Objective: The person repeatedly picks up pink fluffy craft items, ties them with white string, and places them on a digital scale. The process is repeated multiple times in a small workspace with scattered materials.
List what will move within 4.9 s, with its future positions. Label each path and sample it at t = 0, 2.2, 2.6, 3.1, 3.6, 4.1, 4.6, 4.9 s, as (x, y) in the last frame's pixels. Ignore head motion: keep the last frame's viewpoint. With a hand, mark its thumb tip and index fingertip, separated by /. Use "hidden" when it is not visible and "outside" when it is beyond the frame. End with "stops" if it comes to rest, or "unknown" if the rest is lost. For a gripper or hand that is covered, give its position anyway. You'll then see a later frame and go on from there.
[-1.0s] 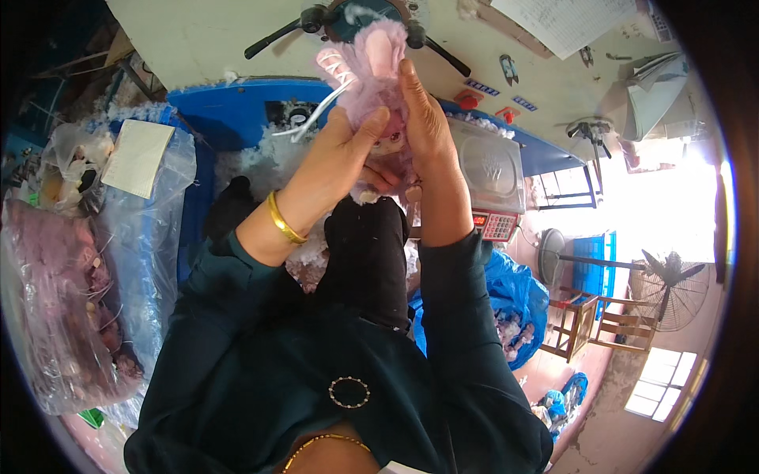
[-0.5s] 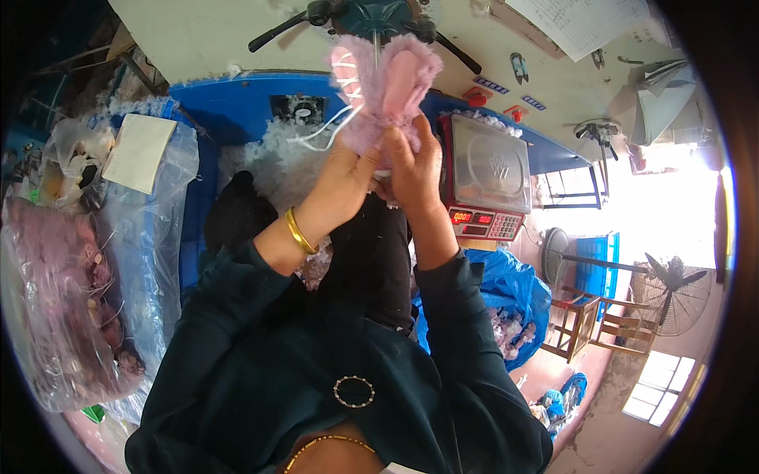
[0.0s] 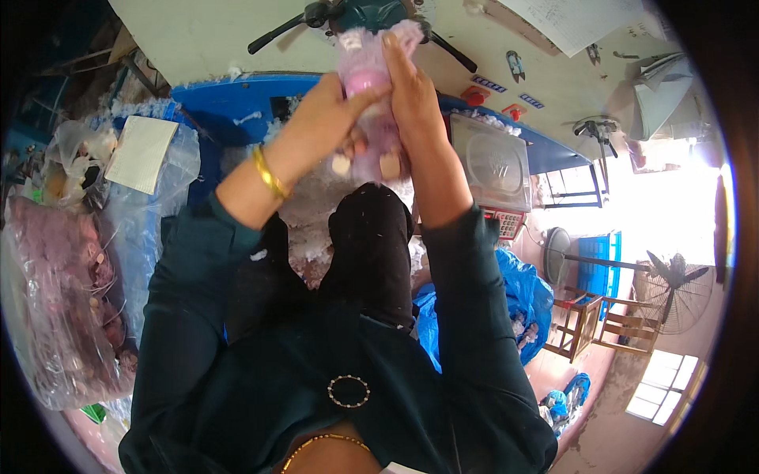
pink plush bunny: hidden hidden (102, 259) (140, 266) (302, 213) (340, 192) (349, 235) (367, 165)
left hand: (384, 84)/(364, 90) (227, 231)/(212, 213) (114, 270)/(108, 278) (168, 281)/(162, 278) (290, 262)/(287, 239) (328, 218)/(337, 206) (331, 224)/(331, 201) (350, 137)/(347, 123)
right hand: (388, 45)/(380, 66) (468, 255)/(467, 244) (486, 254)/(486, 248) (422, 226)/(417, 216) (308, 204)/(291, 187) (349, 237)/(336, 201) (356, 235)/(340, 220) (391, 147)/(392, 128)

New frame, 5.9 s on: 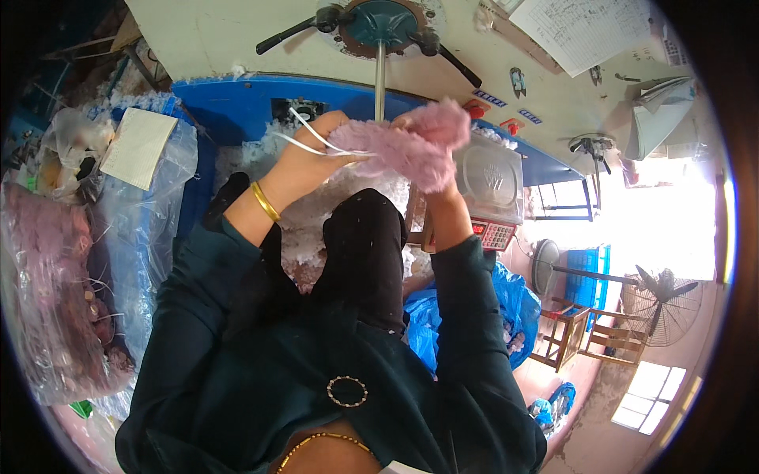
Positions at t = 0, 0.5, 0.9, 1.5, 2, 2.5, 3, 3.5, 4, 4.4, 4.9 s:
pink plush bunny: (401, 147) (380, 119) (378, 145) (343, 178) (361, 110) (352, 135) (364, 110) (363, 136) (360, 114) (369, 159) (379, 95)
left hand: (354, 156)/(351, 129) (379, 157)/(357, 127) (355, 180)/(337, 153) (341, 158)/(364, 161) (387, 157)/(363, 150) (376, 182)/(369, 159) (359, 121)/(366, 121) (382, 175)/(370, 153) (361, 111)/(356, 122) (342, 126)/(377, 140) (379, 140)/(374, 118)
right hand: (399, 140)/(397, 122) (396, 51)/(401, 56) (384, 109)/(380, 105) (343, 232)/(363, 217) (372, 96)/(389, 103) (367, 122)/(383, 130) (366, 62)/(377, 69) (373, 105)/(389, 125) (366, 74)/(383, 95) (380, 135)/(394, 146) (386, 108)/(385, 108)

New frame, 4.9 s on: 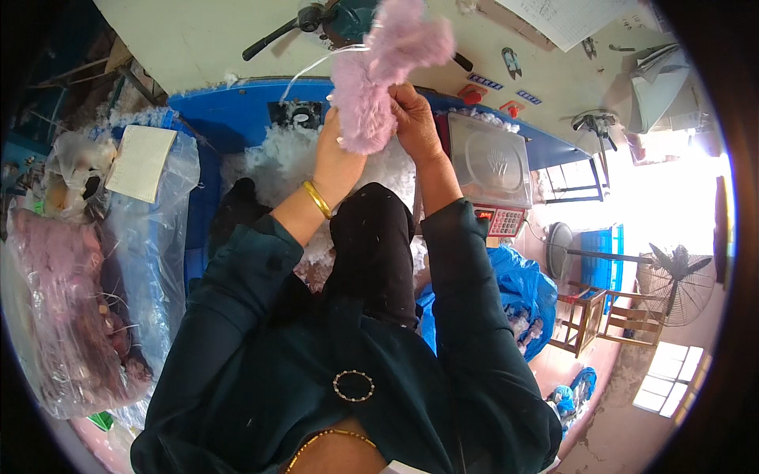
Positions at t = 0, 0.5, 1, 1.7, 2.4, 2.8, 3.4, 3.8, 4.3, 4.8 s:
pink plush bunny: (370, 89) (368, 98) (367, 74) (351, 117) (361, 115) (381, 113) (368, 138) (486, 168) (484, 162) (426, 159)
left hand: (374, 133)/(368, 112) (376, 149)/(365, 120) (362, 140)/(351, 117) (331, 181)/(314, 166) (357, 164)/(361, 127) (390, 148)/(366, 106) (368, 178)/(352, 129) (321, 210)/(322, 184) (304, 223)/(308, 216) (328, 232)/(330, 223)
right hand: (379, 101)/(378, 101) (380, 109)/(380, 95) (348, 82)/(357, 73) (339, 135)/(353, 109) (347, 153)/(358, 112) (371, 93)/(370, 92) (348, 171)/(357, 119) (482, 155)/(488, 146) (525, 152)/(530, 168) (424, 158)/(421, 140)

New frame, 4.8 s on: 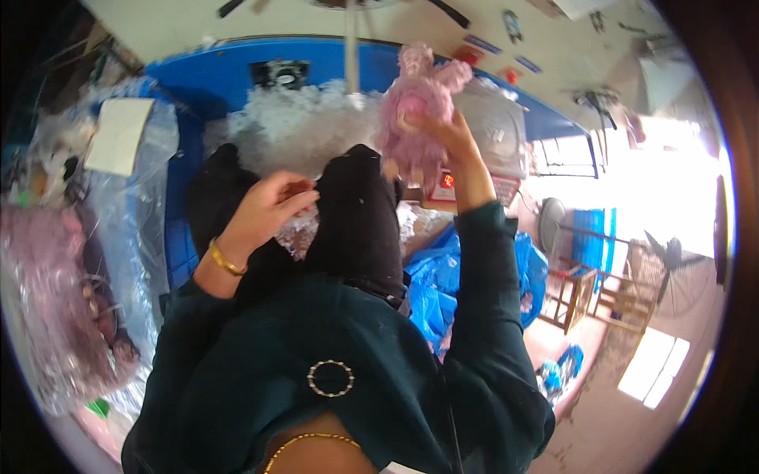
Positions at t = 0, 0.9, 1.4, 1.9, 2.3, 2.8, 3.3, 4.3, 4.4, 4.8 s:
pink plush bunny: (416, 118) (369, 67) (373, 68) hidden hidden hidden hidden hidden hidden hidden
pink plush bunny: hidden hidden hidden hidden (85, 292) (231, 185) (306, 161) (305, 124) (283, 84) (313, 23)
left hand: (308, 196)/(311, 186) (364, 95)/(371, 83) (366, 111)/(374, 99) (120, 280)/(102, 285) (91, 290)/(85, 296) (248, 237)/(240, 226) (286, 176)/(313, 166) (269, 149)/(282, 117) (271, 102)/(278, 79) (281, 42)/(292, 34)
right hand: (414, 116)/(411, 98) (365, 60)/(370, 28) (372, 75)/(377, 41) (514, 241)/(526, 228) (472, 188)/(475, 172) (238, 160)/(229, 168) (308, 181)/(309, 154) (300, 187)/(296, 159) (301, 134)/(308, 111) (316, 75)/(324, 64)

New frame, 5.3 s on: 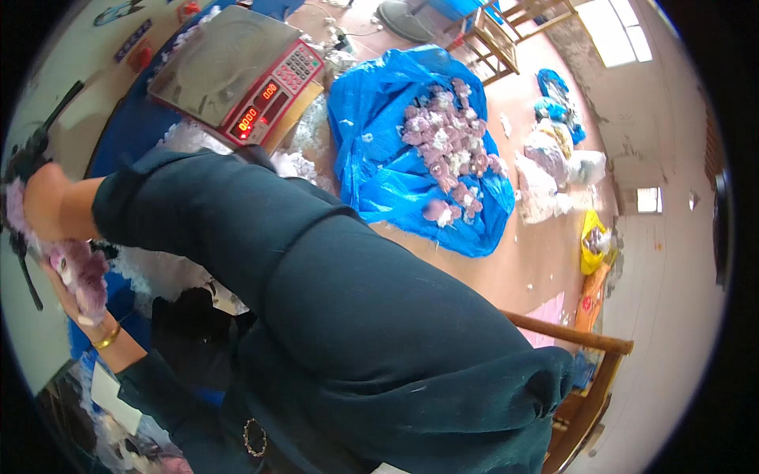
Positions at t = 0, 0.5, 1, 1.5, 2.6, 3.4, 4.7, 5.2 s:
pink plush bunny: (65, 258) (61, 237) (79, 255) (109, 277) (63, 230) (76, 235) (76, 239) (80, 252)
left hand: (51, 265)/(60, 245) (92, 259)/(77, 249) (91, 248)/(73, 261) (105, 294)/(96, 270) (100, 238)/(107, 250) (104, 230)/(114, 233) (111, 243)/(97, 232) (107, 270)/(94, 241)
right hand: (55, 224)/(55, 218) (64, 260)/(72, 224) (43, 217)/(50, 212) (114, 287)/(124, 293) (58, 217)/(62, 195) (55, 215)/(63, 196) (82, 233)/(93, 219) (82, 233)/(92, 224)

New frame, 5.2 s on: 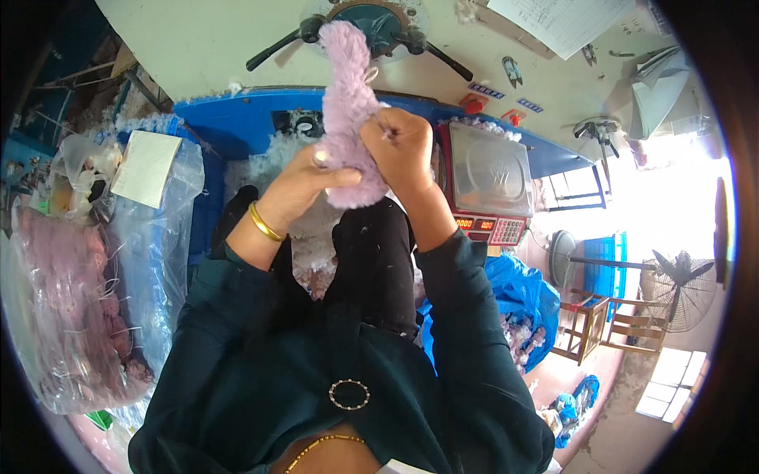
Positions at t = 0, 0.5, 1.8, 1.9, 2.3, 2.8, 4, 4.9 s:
pink plush bunny: (350, 130) (351, 117) (370, 121) (366, 124) (366, 176) (489, 179) (490, 237) hidden
left hand: (355, 175)/(365, 145) (359, 132)/(371, 131) (380, 98)/(375, 103) (373, 105)/(368, 108) (360, 176)/(357, 161) (328, 216)/(338, 224) (253, 226)/(249, 220) (179, 290)/(181, 286)
right hand: (369, 129)/(381, 141) (351, 138)/(372, 110) (380, 56)/(374, 82) (375, 66)/(374, 89) (346, 212)/(379, 148) (494, 166)/(511, 161) (470, 244)/(477, 220) (434, 232)/(432, 213)

